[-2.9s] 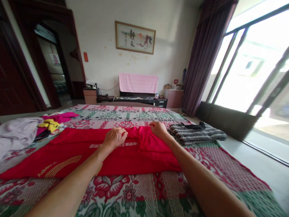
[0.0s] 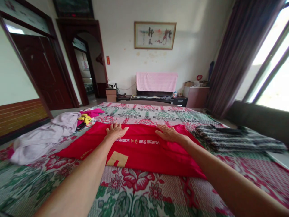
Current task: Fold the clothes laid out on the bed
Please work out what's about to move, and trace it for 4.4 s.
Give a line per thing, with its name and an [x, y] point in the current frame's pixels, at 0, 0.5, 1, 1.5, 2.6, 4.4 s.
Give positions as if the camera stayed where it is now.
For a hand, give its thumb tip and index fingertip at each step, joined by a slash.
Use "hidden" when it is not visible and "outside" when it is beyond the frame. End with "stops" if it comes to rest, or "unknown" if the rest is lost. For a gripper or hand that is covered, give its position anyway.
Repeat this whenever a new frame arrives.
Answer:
red printed T-shirt: [135, 147] [136, 148] [136, 147] [136, 147] [132, 147] [129, 145]
left hand: [127, 126]/[121, 124] [128, 127]/[121, 124] [117, 125]/[110, 121] [102, 121]/[100, 121] [91, 132]/[84, 135] [91, 130]/[84, 134]
right hand: [156, 131]/[156, 127] [156, 131]/[156, 125] [156, 131]/[154, 128] [156, 132]/[153, 128] [173, 118]/[169, 117] [150, 132]/[149, 131]

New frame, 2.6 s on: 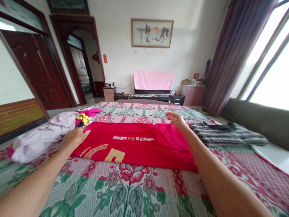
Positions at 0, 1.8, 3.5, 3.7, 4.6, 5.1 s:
red printed T-shirt: [129, 145] [126, 143] [136, 143] stops
left hand: [89, 131]/[83, 134] [90, 130]/[83, 133] [88, 131]/[82, 132] [89, 131]/[86, 133] [108, 131]/[108, 133] [93, 138]/[93, 137]
right hand: [167, 116]/[164, 115] [146, 130]/[145, 129] [103, 124]/[102, 121] [106, 124]/[105, 121] [109, 122]/[108, 123] unknown

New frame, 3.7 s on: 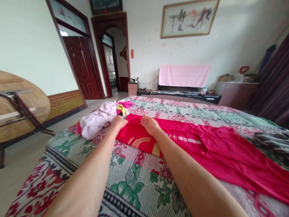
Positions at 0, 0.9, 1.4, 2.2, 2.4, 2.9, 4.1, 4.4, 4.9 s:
red printed T-shirt: [175, 142] [179, 143] [182, 144] [189, 145] [191, 145] [192, 146] [197, 149] [198, 149] [203, 147]
left hand: [128, 122]/[124, 123] [149, 125]/[148, 127] [137, 129]/[136, 129] [161, 135]/[159, 135] [165, 133]/[163, 133] [155, 125]/[152, 126] [154, 132]/[152, 125] [156, 132]/[152, 125] [163, 134]/[159, 123]
right hand: [145, 117]/[142, 114] [147, 116]/[147, 117] unknown

